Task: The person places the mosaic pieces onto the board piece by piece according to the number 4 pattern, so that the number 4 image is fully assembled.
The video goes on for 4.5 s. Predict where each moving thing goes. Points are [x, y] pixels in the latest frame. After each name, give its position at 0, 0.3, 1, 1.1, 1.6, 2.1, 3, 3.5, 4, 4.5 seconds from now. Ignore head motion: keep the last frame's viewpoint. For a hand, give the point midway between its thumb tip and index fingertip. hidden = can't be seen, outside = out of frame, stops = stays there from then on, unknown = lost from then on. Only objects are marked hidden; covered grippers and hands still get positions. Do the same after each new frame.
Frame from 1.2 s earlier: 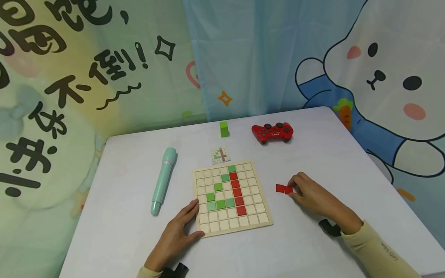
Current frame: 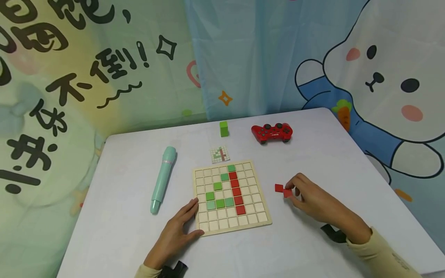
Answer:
red square mosaic tile: [288, 193] [267, 205] [242, 220] stops
red square mosaic tile: [279, 188] [279, 188] [279, 188] [279, 188] [279, 188] [279, 188] [279, 188] [292, 185] [259, 192] [248, 199]
right hand: [290, 194] [271, 204] [248, 218] [248, 218] [247, 219] [257, 199] [283, 186] [293, 185] [264, 192] [252, 198]

